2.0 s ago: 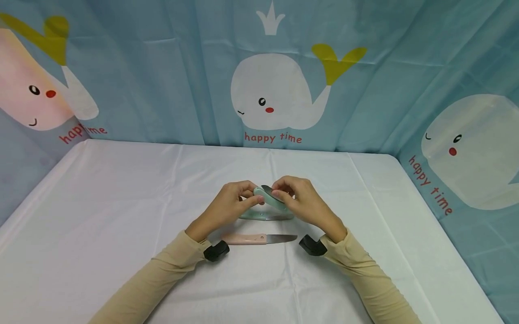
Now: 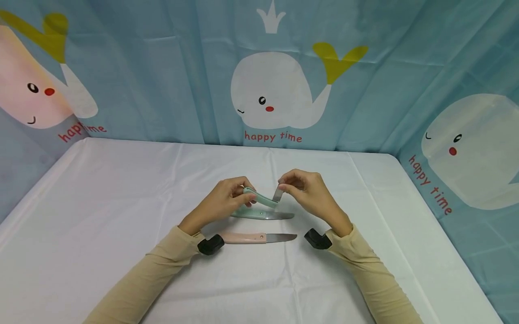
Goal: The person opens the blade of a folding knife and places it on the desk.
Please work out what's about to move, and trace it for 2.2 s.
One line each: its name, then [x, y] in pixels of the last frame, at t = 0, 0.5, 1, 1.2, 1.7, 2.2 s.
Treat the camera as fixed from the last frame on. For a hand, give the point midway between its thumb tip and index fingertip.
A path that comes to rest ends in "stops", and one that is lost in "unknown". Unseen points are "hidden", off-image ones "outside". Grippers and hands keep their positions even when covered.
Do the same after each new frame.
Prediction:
mint green folding knife: [266, 201] [264, 195] [261, 187] [260, 182] [258, 178] [258, 185]
left hand: [250, 198] [245, 190] [239, 182] [237, 179] [234, 174] [233, 181]
right hand: [274, 188] [280, 184] [286, 182] [287, 183] [284, 186] [284, 192]

